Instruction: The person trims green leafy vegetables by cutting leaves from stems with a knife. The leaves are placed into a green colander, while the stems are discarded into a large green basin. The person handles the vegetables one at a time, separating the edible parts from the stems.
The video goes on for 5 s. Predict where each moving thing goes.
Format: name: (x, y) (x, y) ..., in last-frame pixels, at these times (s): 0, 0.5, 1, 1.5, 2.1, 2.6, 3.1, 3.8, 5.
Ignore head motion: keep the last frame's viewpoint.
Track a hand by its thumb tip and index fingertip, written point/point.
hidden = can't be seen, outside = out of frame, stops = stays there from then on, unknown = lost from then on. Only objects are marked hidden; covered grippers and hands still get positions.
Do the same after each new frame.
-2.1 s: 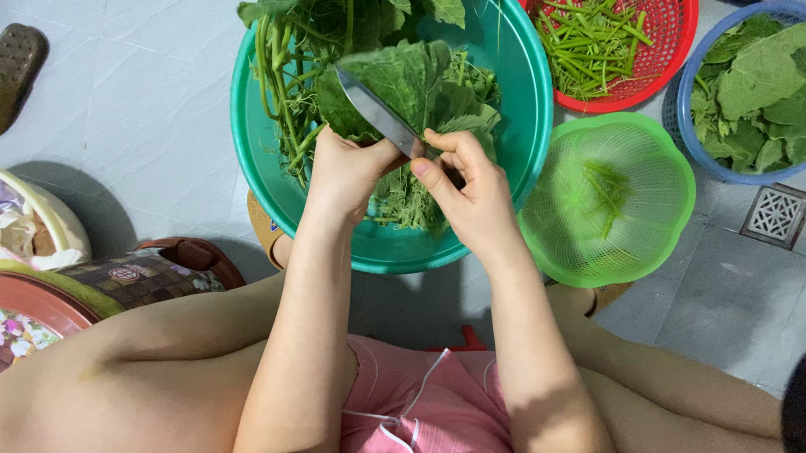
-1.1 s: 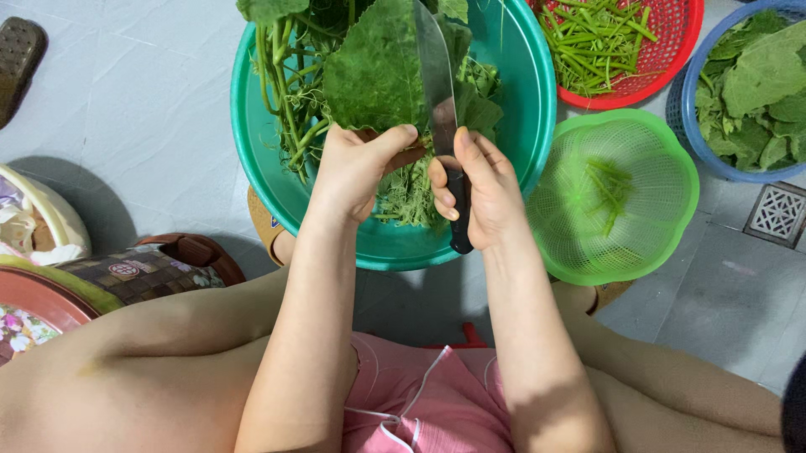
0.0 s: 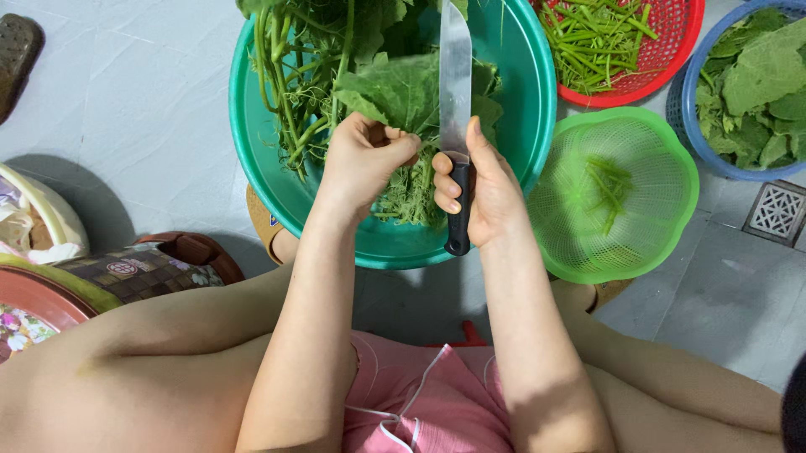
black-handled kitchen knife: (455, 126) (482, 127) (482, 143) (394, 125) (400, 120) (404, 114) (431, 113) (439, 124) (478, 149)
large dark green leaf: (397, 91) (392, 86) (385, 91) (428, 110) (414, 93) (427, 89) (405, 98) (411, 114) (402, 130)
left hand: (416, 139)/(406, 131) (385, 130)/(375, 123) (365, 115)/(358, 104) (393, 125)/(397, 98) (411, 132)/(415, 113) (408, 130)/(411, 134) (420, 131)/(418, 109) (411, 127)/(399, 104) (349, 107)/(334, 87)
right hand: (482, 120)/(464, 143) (510, 118)/(480, 125) (489, 132)/(474, 147) (413, 163)/(412, 117) (414, 155)/(427, 114) (417, 150)/(426, 124) (449, 135)/(439, 142) (456, 129)/(445, 146) (482, 139)/(480, 158)

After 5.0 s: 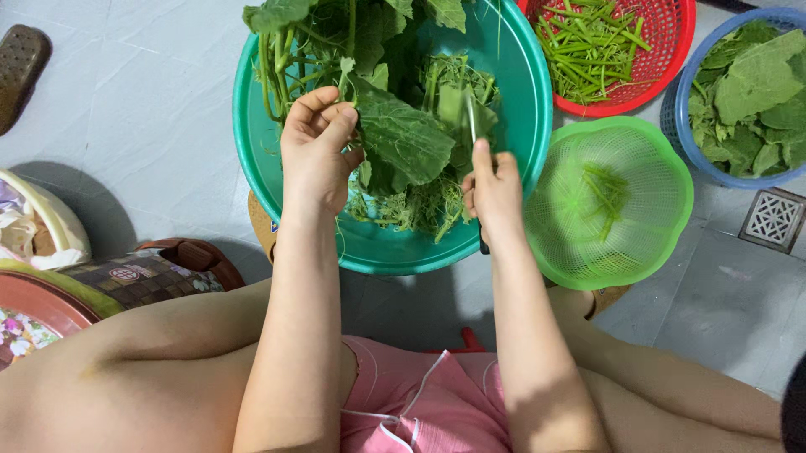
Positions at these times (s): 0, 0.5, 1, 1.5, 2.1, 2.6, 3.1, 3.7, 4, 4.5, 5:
black-handled kitchen knife: (476, 154) (416, 128) (479, 135) (445, 164) (524, 139) (502, 129) (464, 129) (461, 135) (468, 136) (480, 137) (448, 153)
large dark green leaf: (401, 136) (437, 132) (403, 125) (628, 218) (611, 208) stops
green leaf with stalk: hidden hidden (386, 165) (386, 165) (394, 154) (383, 72) (410, 92) (358, 95) (313, 75) (369, 90) (378, 87)
left hand: (349, 113)/(334, 94) (387, 119)/(375, 99) (345, 98)/(333, 84) (613, 184)/(594, 149) (416, 157)/(415, 150) (377, 104)/(382, 108) (418, 132)/(423, 133) (390, 116)/(394, 131) (317, 89)/(331, 101) (389, 118)/(396, 126) (405, 124)/(412, 127)
right hand: (480, 144)/(478, 163) (411, 163)/(414, 154) (452, 152)/(452, 167) (424, 179)/(425, 186) (499, 145)/(493, 142) (481, 143)/(468, 146) (433, 169)/(438, 169) (446, 173)/(453, 170) (481, 180)/(487, 182) (460, 161)/(463, 171) (431, 192)/(439, 189)

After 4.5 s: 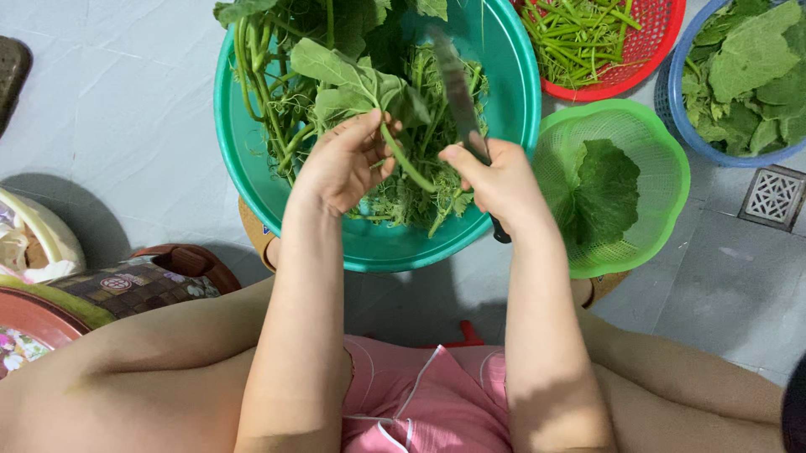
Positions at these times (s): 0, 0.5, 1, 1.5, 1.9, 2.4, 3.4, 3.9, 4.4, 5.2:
black-handled kitchen knife: (469, 128) (437, 147) (494, 130) (516, 108) (514, 104) (463, 111) (445, 118) (436, 110) (440, 114) (496, 147)
green leaf with stalk: (353, 86) (362, 83) (440, 92) (436, 104) (404, 172) (404, 173) (399, 156) (414, 186) (406, 157) (306, 114)
left hand: (375, 113)/(383, 121) (393, 119)/(399, 122) (405, 157)/(414, 146) (413, 160)/(404, 115) (414, 119)/(418, 102) (410, 112)/(414, 94) (393, 110)/(401, 86) (414, 110)/(413, 82) (358, 82)/(371, 85) (219, 67)/(211, 52)
right hand: (449, 154)/(453, 164) (421, 187)/(429, 183) (469, 152)/(473, 152) (477, 129)/(483, 126) (479, 108)/(468, 98) (489, 104)/(470, 117) (477, 114)/(448, 121) (460, 123)/(428, 119) (458, 118)/(437, 136) (508, 128)/(494, 129)

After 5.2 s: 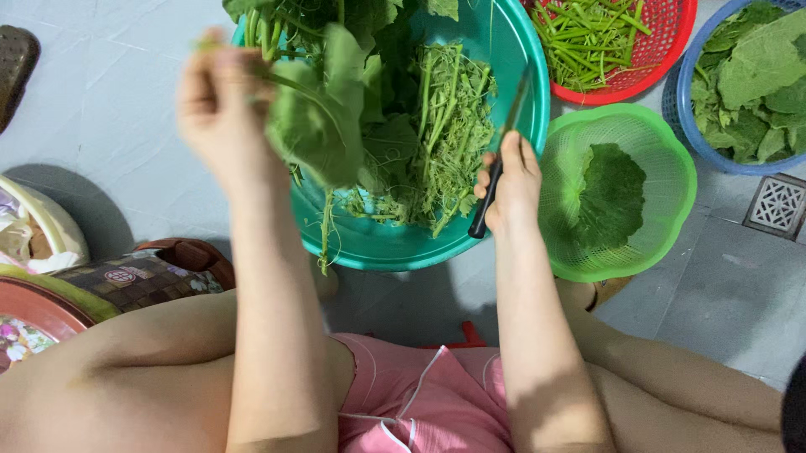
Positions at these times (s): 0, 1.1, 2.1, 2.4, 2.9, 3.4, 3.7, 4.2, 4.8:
black-handled kitchen knife: (501, 148) (464, 114) (471, 148) (475, 126) (452, 116) (459, 113) (450, 122) (492, 144) (477, 116)
green leaf with stalk: (315, 111) (419, 178) (341, 86) (400, 144) (369, 159) (415, 159) (406, 155) (343, 124) (426, 238)
left hand: (229, 61)/(221, 45) (433, 136)/(434, 101) (228, 64)/(206, 41) (379, 99)/(383, 70) (399, 127)/(429, 100) (416, 121)/(431, 93) (394, 100)/(395, 71) (203, 49)/(185, 18) (383, 110)/(396, 93)
right hand: (515, 130)/(500, 130) (480, 113)/(459, 107) (482, 139)/(474, 149) (485, 123)/(474, 125) (466, 123)/(447, 104) (486, 111)/(467, 119) (471, 121)/(459, 130) (504, 129)/(493, 136) (447, 158)/(442, 162)

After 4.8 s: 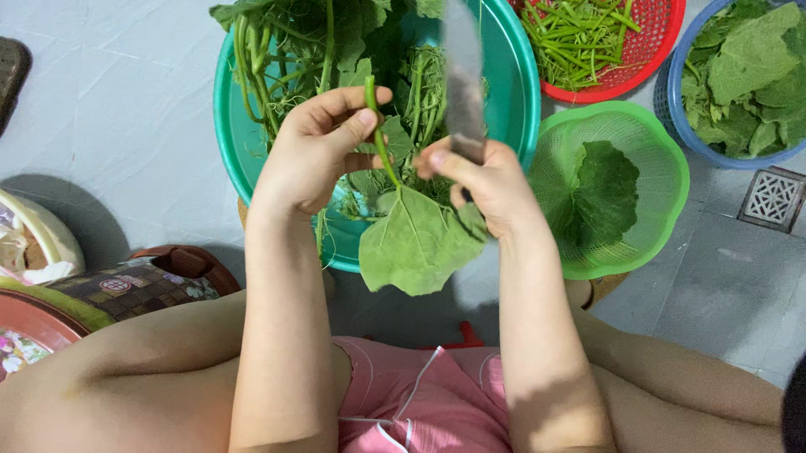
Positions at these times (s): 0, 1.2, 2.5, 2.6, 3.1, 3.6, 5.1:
black-handled kitchen knife: (467, 116) (475, 117) (494, 121) (494, 115) (483, 141) (534, 139) (509, 139)
green leaf with stalk: (418, 239) (409, 198) (378, 127) (375, 123) (398, 105) (442, 124) (416, 91)
left hand: (371, 112)/(384, 94) (414, 137)/(414, 132) (361, 132)/(369, 133) (380, 150)/(378, 120) (391, 147)/(385, 151) (416, 171)/(392, 123) (396, 131)/(395, 125)
right hand: (438, 158)/(433, 163) (430, 136)/(432, 136) (441, 148)/(446, 139) (440, 149)/(443, 139) (469, 120)/(454, 132) (503, 137)/(525, 115) (479, 133)/(490, 126)

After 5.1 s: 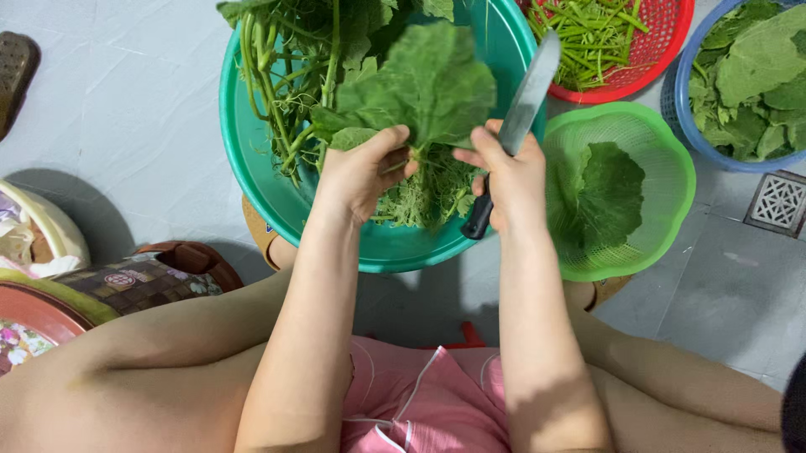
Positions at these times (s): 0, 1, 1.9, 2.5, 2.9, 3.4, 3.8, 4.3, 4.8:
black-handled kitchen knife: (510, 138) (392, 138) (389, 130) (391, 125) (393, 122) (422, 130) (426, 132) (439, 129) (448, 128)
green leaf with stalk: (418, 91) (375, 86) (380, 77) (381, 81) (373, 89) (351, 100) (358, 91) (364, 101) (357, 91)
left hand: (397, 131)/(397, 125) (380, 106)/(362, 110) (375, 109)/(373, 99) (385, 114)/(378, 108) (382, 114)/(375, 105) (391, 125)/(389, 101) (397, 136)/(390, 118) (382, 138)/(380, 131) (363, 124)/(373, 120)
right hand: (481, 133)/(492, 126) (413, 174)/(416, 113) (410, 167)/(410, 122) (410, 160)/(412, 125) (410, 156)/(410, 126) (445, 140)/(436, 155) (449, 139)/(438, 153) (464, 130)/(451, 142) (471, 128)/(457, 134)

